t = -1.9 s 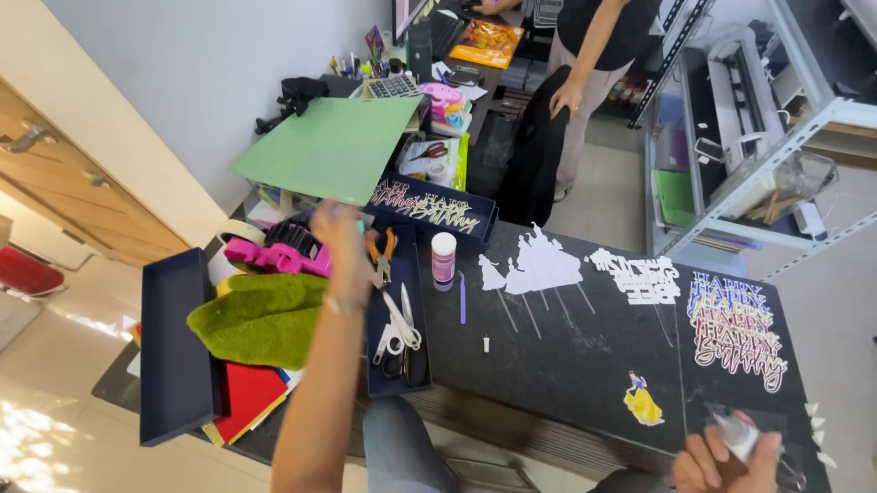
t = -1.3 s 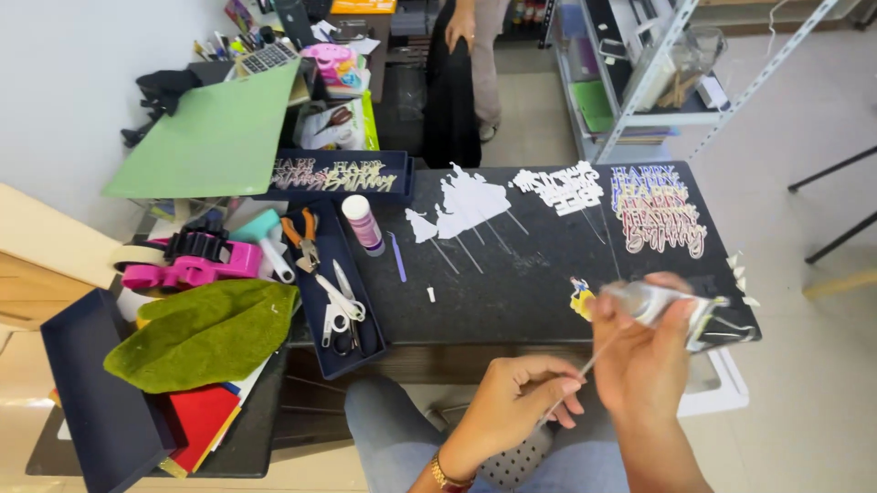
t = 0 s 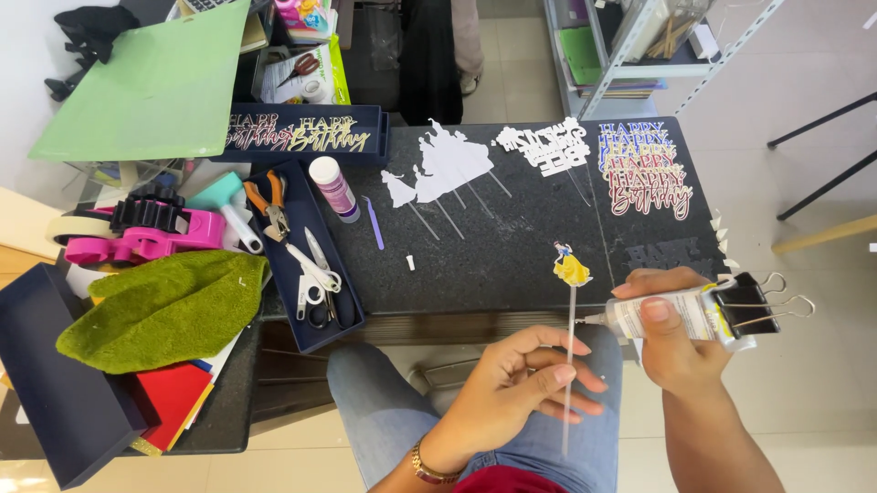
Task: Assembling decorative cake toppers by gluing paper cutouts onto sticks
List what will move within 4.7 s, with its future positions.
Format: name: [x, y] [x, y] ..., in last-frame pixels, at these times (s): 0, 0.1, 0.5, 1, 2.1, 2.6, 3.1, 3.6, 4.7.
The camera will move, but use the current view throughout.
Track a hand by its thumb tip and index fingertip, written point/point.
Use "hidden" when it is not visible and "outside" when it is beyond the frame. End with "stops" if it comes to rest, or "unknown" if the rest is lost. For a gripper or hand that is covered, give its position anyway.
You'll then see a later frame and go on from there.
glue tube with binder clip: [680, 314] [678, 313] [681, 311] [683, 302] [682, 308] [671, 322] [484, 260] [457, 270] [457, 270]
clear plastic stick: [569, 370] [571, 371] [573, 373] [575, 374] [575, 371] [571, 369] [441, 347] [415, 345] [632, 344]
Snow White paper cutout: [570, 267] [570, 267] [570, 267] [570, 267] [570, 267] [570, 267] [570, 267] [570, 267] [596, 314]
left hand: [571, 368]/[584, 356] [572, 371]/[584, 358] [576, 373]/[587, 360] [577, 372]/[590, 360] [578, 368]/[590, 355] [574, 366]/[587, 353] [445, 359]/[455, 352] [415, 346]/[425, 340] [592, 331]/[603, 325]
right hand: [651, 301]/[631, 297] [652, 301]/[633, 297] [655, 295]/[635, 293] [659, 284]/[637, 288] [655, 289]/[640, 293] [645, 308]/[628, 302] [510, 287]/[472, 241] [475, 283]/[459, 261] [605, 345]/[601, 347]

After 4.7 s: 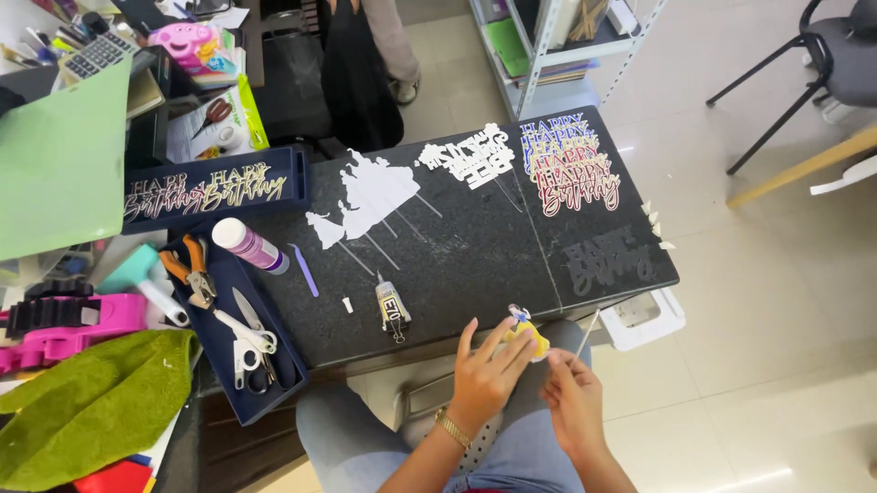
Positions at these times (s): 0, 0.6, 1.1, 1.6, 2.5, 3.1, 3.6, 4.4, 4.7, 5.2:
clear plastic stick: [578, 351] [512, 394] [520, 411] [507, 475] [488, 472] [487, 473] [490, 472] [502, 447] [500, 443] [498, 437]
Snow White paper cutout: [528, 334] [474, 362] [434, 399] [440, 437] [438, 447] [438, 446] [436, 447] [451, 417] [454, 410] [455, 406]
left hand: [525, 354]/[536, 344] [489, 381]/[482, 350] [435, 433]/[437, 351] [427, 490]/[471, 384] outside/[474, 396] outside/[474, 396] outside/[472, 397] [420, 457]/[452, 393] [443, 433]/[470, 399] [454, 422]/[472, 395]
right hand: [552, 356]/[549, 358] [499, 396]/[500, 393] [532, 425]/[517, 423] [508, 482]/[500, 472] [502, 485]/[495, 479] [498, 481]/[493, 480] [500, 477]/[492, 474] [510, 457]/[506, 445] [506, 449]/[503, 442] [503, 444]/[502, 440]

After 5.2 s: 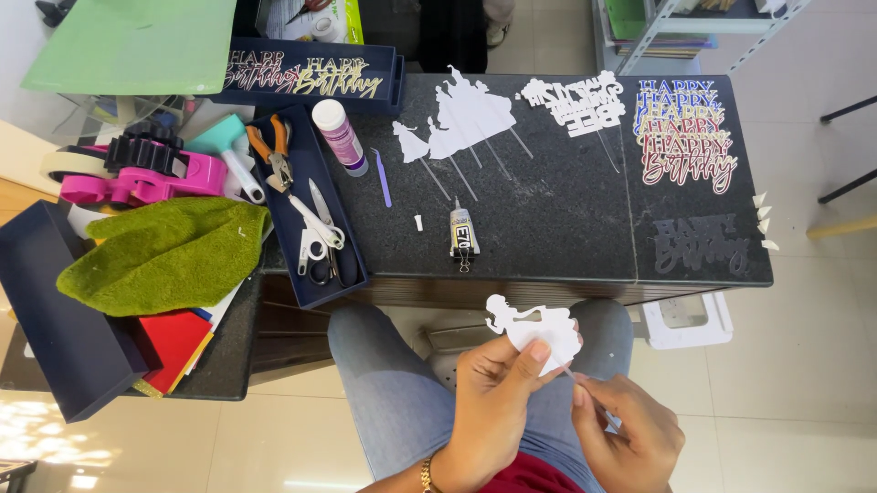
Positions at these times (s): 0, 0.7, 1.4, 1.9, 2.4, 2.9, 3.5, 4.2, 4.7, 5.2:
clear plastic stick: [573, 377] [554, 354] [555, 213] [498, 123] [491, 120] [492, 120] [514, 117] [539, 209] [539, 210] [553, 196]
Snow White paper cutout: [540, 334] [513, 313] [536, 179] [469, 85] [467, 89] [469, 87] [519, 47] [538, 138] [535, 138] [554, 139]
left hand: [543, 347]/[559, 328] [518, 321]/[534, 303] [454, 244]/[432, 215] [460, 246]/[448, 228] [468, 255]/[456, 240] [469, 254]/[457, 239] [452, 247]/[447, 230] [512, 151]/[502, 149] [508, 154]/[498, 156] [467, 143]/[467, 111]
right hand: [578, 384]/[577, 380] [563, 370]/[568, 360] [564, 230]/[562, 227] [497, 122]/[497, 125] [492, 121]/[493, 125] [494, 121]/[495, 123] [515, 118]/[510, 128] [538, 224]/[534, 235] [539, 226]/[534, 237] [554, 216]/[542, 213]

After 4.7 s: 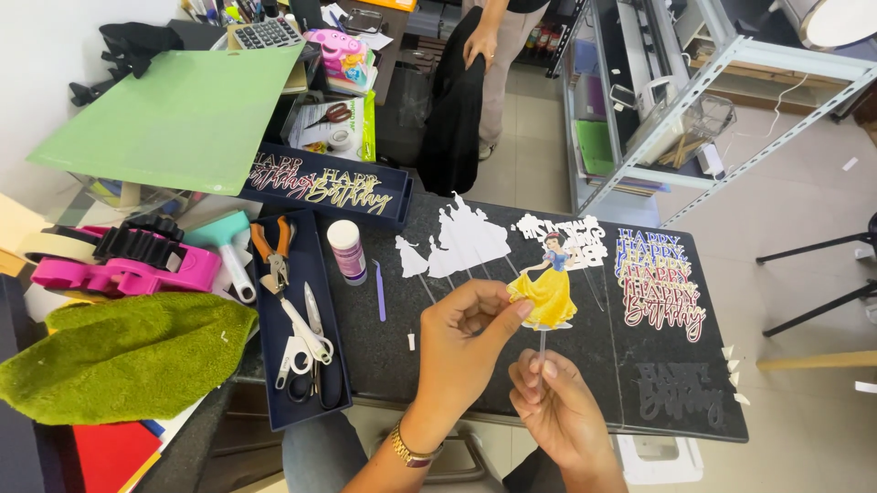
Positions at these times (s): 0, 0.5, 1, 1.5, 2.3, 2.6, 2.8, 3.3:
clear plastic stick: [541, 349] [555, 337] [569, 358] [565, 356] [598, 334] [593, 340] [587, 350] [588, 353]
Snow White paper cutout: [545, 288] [558, 284] [539, 309] [539, 313] [609, 271] [602, 277] [592, 291] [592, 290]
left hand: [526, 306]/[516, 307] [498, 304]/[495, 269] [528, 337]/[544, 304] [525, 331]/[541, 307] [476, 336]/[497, 295] [510, 329]/[505, 287] [559, 306]/[556, 270] [568, 300]/[563, 300]
right hand: [541, 366]/[536, 376] [555, 357]/[544, 352] [582, 374]/[586, 371] [577, 371]/[581, 372] [598, 350]/[589, 353] [593, 355]/[585, 361] [587, 366]/[580, 374] [588, 368]/[582, 376]

